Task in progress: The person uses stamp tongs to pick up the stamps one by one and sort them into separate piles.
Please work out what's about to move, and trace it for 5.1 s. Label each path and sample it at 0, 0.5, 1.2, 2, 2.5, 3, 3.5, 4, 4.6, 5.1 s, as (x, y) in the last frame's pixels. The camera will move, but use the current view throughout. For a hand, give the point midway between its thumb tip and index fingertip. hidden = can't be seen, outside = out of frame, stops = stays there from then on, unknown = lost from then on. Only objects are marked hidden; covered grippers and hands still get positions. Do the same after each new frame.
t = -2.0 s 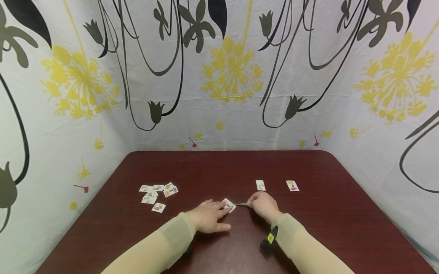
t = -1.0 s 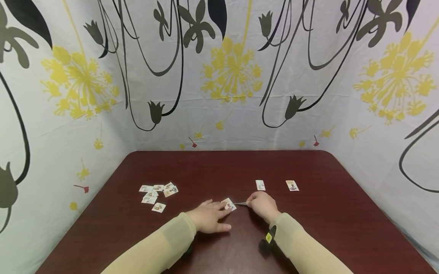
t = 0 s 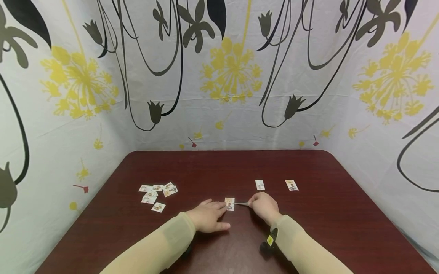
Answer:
metal stamp tongs: (245, 204) (245, 205) (245, 206) (244, 206) (245, 207) (247, 207) (263, 205) (284, 202) (301, 197) (305, 195)
orange and white portrait stamp: (230, 204) (230, 204) (230, 204) (229, 204) (230, 204) (232, 205) (247, 203) (268, 199) (285, 192) (290, 189)
orange and white portrait stamp: (170, 191) (170, 191) (170, 191) (170, 191) (170, 191) (170, 191) (171, 190) hidden hidden (184, 197)
left hand: (233, 217) (235, 219) (236, 219) (235, 218) (230, 217) (205, 208) (189, 200) unknown
right hand: (253, 204) (253, 205) (252, 206) (252, 207) (252, 207) (256, 207) (272, 206) (292, 204) (310, 200) (314, 198)

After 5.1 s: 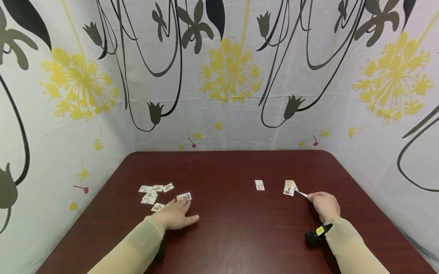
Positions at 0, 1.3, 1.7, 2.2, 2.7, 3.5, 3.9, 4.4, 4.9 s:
metal stamp tongs: (305, 195) (307, 204) (300, 208) (282, 208) (267, 207) (248, 208) (242, 208) stops
orange and white portrait stamp: (184, 197) (191, 201) (195, 204) (203, 206) (212, 209) hidden hidden hidden (222, 210)
left hand: (198, 211) (205, 217) (208, 220) (215, 224) (224, 227) unknown
right hand: (314, 198) (317, 207) (310, 209) (292, 211) (276, 209) (256, 208) (251, 209) stops

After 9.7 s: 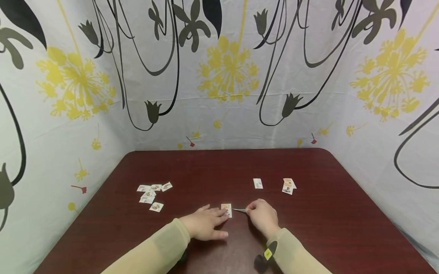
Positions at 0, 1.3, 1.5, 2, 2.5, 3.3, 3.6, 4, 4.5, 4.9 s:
metal stamp tongs: (243, 210) (244, 210) (244, 210) (247, 208) (260, 206) (290, 197) (301, 196) (309, 194) (313, 193) (298, 194)
orange and white portrait stamp: (226, 211) (228, 210) (228, 210) (231, 209) (244, 206) (274, 194) (284, 190) (294, 189) stops
small white picture stamp: (156, 207) (156, 207) (156, 207) (156, 207) (156, 207) (158, 207) (161, 207) (162, 208) (162, 208) (169, 207)
left hand: (233, 227) (234, 225) (231, 224) (216, 220) (196, 217) (167, 217) (170, 217) (170, 217) (170, 217) (177, 217)
right hand: (251, 211) (251, 211) (252, 211) (256, 209) (268, 207) (299, 200) (309, 198) (318, 198) (324, 197) (305, 195)

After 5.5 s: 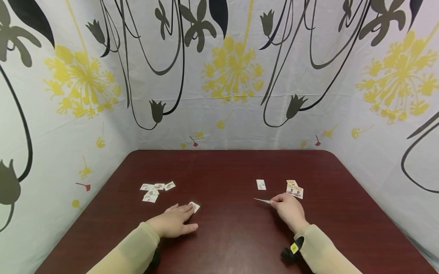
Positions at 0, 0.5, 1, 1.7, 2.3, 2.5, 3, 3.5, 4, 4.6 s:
metal stamp tongs: (266, 201) (252, 204) (244, 207) (238, 209) stops
small white picture stamp: (193, 207) (209, 207) (217, 208) (220, 208) (222, 209) stops
left hand: (199, 219) (215, 220) (225, 221) unknown
right hand: (275, 203) (261, 206) (252, 208) (246, 210) stops

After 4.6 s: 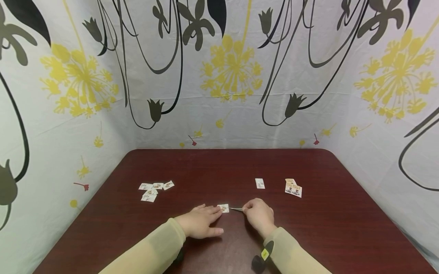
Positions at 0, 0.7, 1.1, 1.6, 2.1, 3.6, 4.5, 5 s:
metal stamp tongs: (239, 209) (239, 210) (239, 211) (239, 202) (238, 190) (241, 191) (248, 205) (245, 209)
small white picture stamp: (223, 209) (223, 209) (223, 208) (224, 199) (225, 188) stops
small white picture stamp: (169, 185) (169, 185) (169, 185) (169, 185) (169, 185) (186, 191) (214, 203) (221, 208)
right hand: (248, 210) (248, 211) (248, 212) (248, 203) (247, 190) (250, 190) (257, 206) (254, 210)

